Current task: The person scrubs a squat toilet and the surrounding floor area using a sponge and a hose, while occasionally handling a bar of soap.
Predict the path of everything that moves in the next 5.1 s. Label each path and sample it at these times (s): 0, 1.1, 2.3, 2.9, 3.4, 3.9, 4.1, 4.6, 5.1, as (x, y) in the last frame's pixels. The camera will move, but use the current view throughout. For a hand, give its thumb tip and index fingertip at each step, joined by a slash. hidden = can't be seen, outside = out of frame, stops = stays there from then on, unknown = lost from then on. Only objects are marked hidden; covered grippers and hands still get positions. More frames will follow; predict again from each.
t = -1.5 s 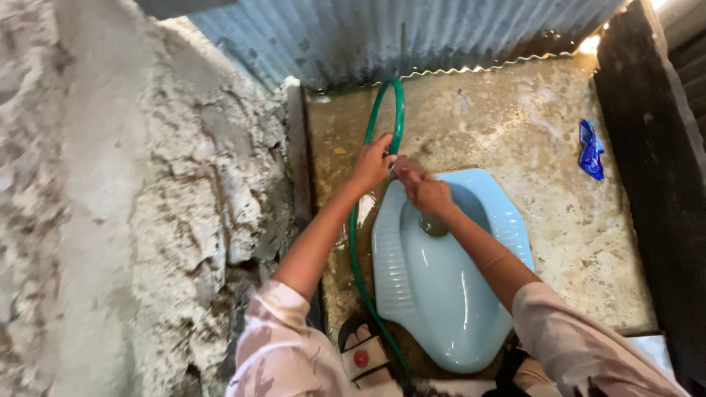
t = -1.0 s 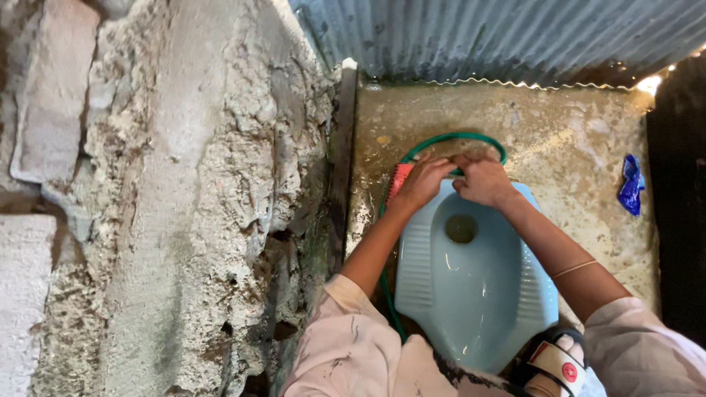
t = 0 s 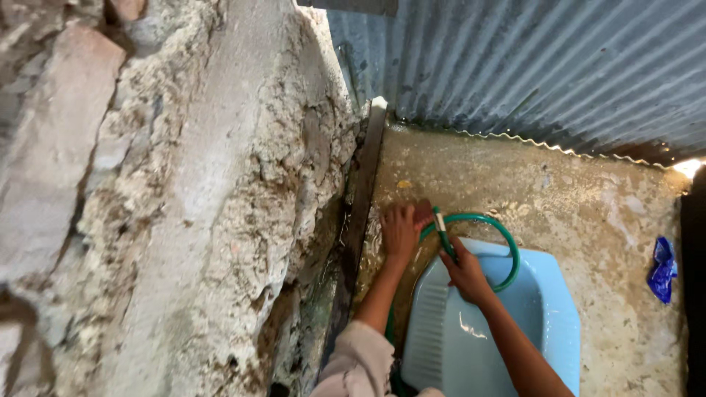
green hose: (472, 216) (474, 206) (446, 218) (486, 218) (525, 226) (476, 225) (453, 226) (428, 233) (441, 232)
pink scrub brush: (419, 212) (398, 165) (381, 290) (465, 250) (494, 243) (382, 245) (368, 273) (353, 321) (384, 285)
left hand: (421, 224)/(410, 208) (401, 179)/(395, 157) (392, 299)/(386, 275) (460, 258)/(476, 240) (484, 257)/(503, 240) (389, 261)/(386, 237) (371, 282)/(370, 261) (363, 331)/(356, 304) (389, 296)/(391, 274)
right hand: (442, 254)/(446, 239) (439, 223)/(440, 201) (430, 290)/(420, 272) (504, 276)/(496, 255) (526, 273)/(524, 267) (440, 282)/(430, 262) (410, 291)/(400, 268) (395, 297)/(387, 280) (410, 296)/(403, 278)

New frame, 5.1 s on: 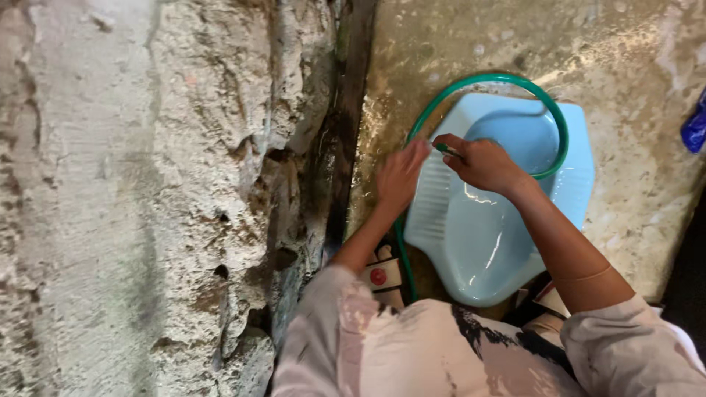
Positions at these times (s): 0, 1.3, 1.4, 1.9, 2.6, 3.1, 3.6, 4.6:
green hose: (488, 77) outside outside outside outside (597, 29) (656, 43) (646, 112)
pink scrub brush: (415, 154) (497, 51) (497, 51) (475, 59) (612, 108) (636, 230) (692, 251) (691, 268)
left hand: (419, 167)/(423, 141) (565, 5)/outside (538, 20)/outside (510, 24)/outside (623, 50)/(639, 35) (656, 113)/(666, 91) (678, 154)/(699, 134) (694, 241)/(699, 235)
right hand: (446, 158)/(438, 141) (538, 87)/(529, 85) (540, 77)/(530, 64) (490, 78)/(481, 51) (591, 134)/(612, 117) (612, 235)/(636, 226) (660, 245)/(648, 234) (651, 269)/(663, 271)

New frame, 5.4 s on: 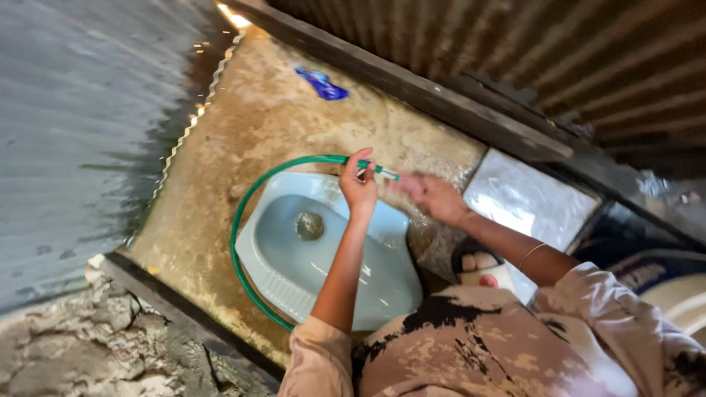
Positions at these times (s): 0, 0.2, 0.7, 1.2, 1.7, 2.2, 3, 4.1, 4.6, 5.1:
green hose: (265, 179) (225, 170) (153, 187) (139, 218) (128, 298) (123, 303) (148, 285) (165, 264) (139, 302) (133, 291)
pink scrub brush: (408, 185) (388, 151) (274, 192) (241, 224) (239, 249) (286, 290) (296, 264) (322, 223) (280, 225) (287, 196)
left hand: (371, 167)/(367, 153) (320, 175)/(312, 156) (249, 227)/(214, 209) (229, 260)/(214, 252) (239, 304)/(226, 306) (244, 316)/(223, 311) (280, 310)/(263, 304) (300, 280)/(283, 276) (263, 268)/(252, 270) (248, 251)/(240, 254)
right hand: (412, 188)/(409, 176) (388, 178)/(383, 160) (291, 210)/(271, 207) (256, 227)/(238, 227) (261, 260)/(244, 262) (287, 291)/(286, 287) (303, 284)/(298, 270) (330, 234)/(321, 229) (278, 218)/(277, 230) (282, 188)/(282, 190)

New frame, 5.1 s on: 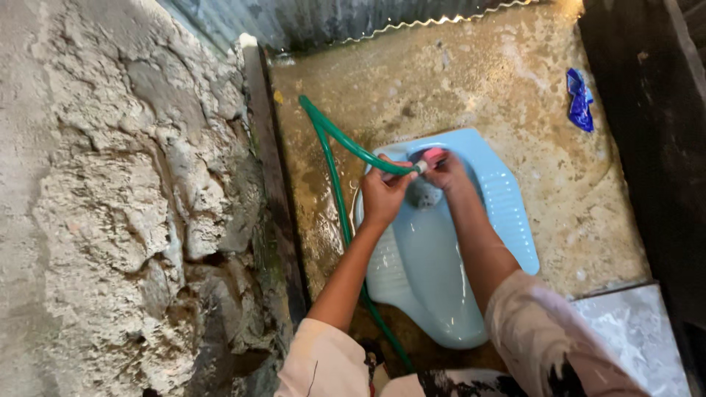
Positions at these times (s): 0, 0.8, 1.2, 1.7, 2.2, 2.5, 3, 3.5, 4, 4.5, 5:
green hose: (304, 101) (310, 96) (341, 80) (363, 79) (363, 98) (354, 92) (297, 98) (290, 106) (288, 113) (313, 115) (273, 134)
pink scrub brush: (435, 158) (454, 142) (445, 170) (417, 205) (414, 224) (381, 239) (349, 244) (320, 246) (302, 238) (284, 231) (348, 183)
left hand: (414, 172)/(405, 167) (430, 164)/(417, 159) (431, 177)/(425, 162) (427, 189)/(424, 177) (406, 214)/(405, 203) (384, 216)/(384, 200) (348, 219)/(344, 205) (321, 226)/(316, 210) (309, 238)/(307, 222) (328, 240)/(323, 223) (330, 228)/(320, 212)
right hand: (438, 147)/(440, 150) (450, 170)/(457, 144) (446, 187)/(440, 180) (412, 212)/(415, 195) (411, 225)/(416, 207) (379, 246)/(378, 224) (366, 260)/(355, 244) (330, 247)/(323, 237) (335, 262)/(329, 256) (321, 250)/(313, 239) (356, 208)/(354, 191)

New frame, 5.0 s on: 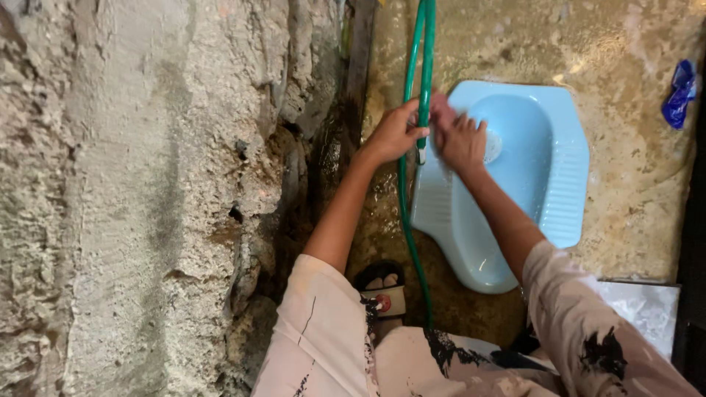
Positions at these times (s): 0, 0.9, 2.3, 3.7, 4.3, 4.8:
green hose: (426, 11) (416, 16) (492, 49) (536, 46) (508, 13) outside
pink scrub brush: (441, 110) (414, 188) (447, 213) (582, 179) (561, 118) (478, 138)
left hand: (429, 131)/(426, 112) (449, 149)/(439, 137) (486, 207)/(483, 191) (596, 179)/(589, 170) (570, 123)/(565, 114) (516, 115)/(517, 105)
right hand: (438, 138)/(442, 121) (421, 204)/(420, 184) (447, 243)/(452, 218) (568, 199)/(586, 186) (540, 143)/(553, 125) (464, 151)/(490, 134)

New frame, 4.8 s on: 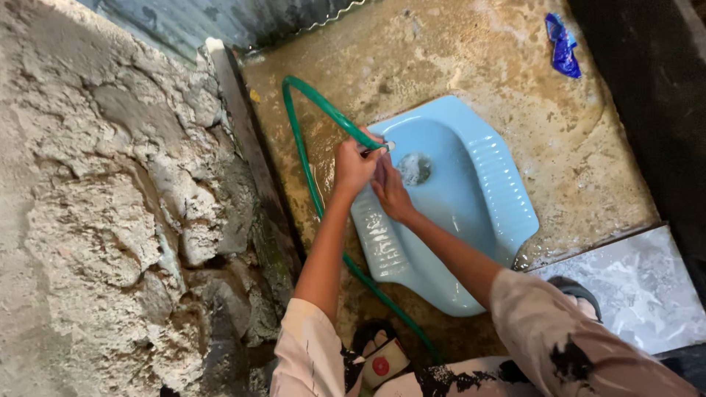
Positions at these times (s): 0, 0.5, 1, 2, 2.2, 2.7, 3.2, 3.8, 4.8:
green hose: (289, 82) (280, 86) (296, 85) (295, 90) (294, 95) (297, 95) (295, 94) (292, 93) (288, 96)
pink scrub brush: (382, 169) (387, 174) (414, 174) (412, 184) (405, 168) (407, 158) (399, 165) (401, 186) (393, 193)
left hand: (383, 150)/(378, 143) (373, 163)/(366, 157) (380, 176)/(372, 170) (384, 176)/(376, 168) (386, 177)/(379, 170) (391, 178)/(382, 170) (389, 175)/(381, 168) stops
right hand: (377, 186)/(388, 160) (384, 181)/(386, 164) (407, 175)/(404, 168) (409, 185)/(412, 180) (397, 176)/(396, 170) (416, 168)/(410, 162) (397, 169)/(397, 179) (401, 181)/(408, 184) (399, 198)/(398, 184)

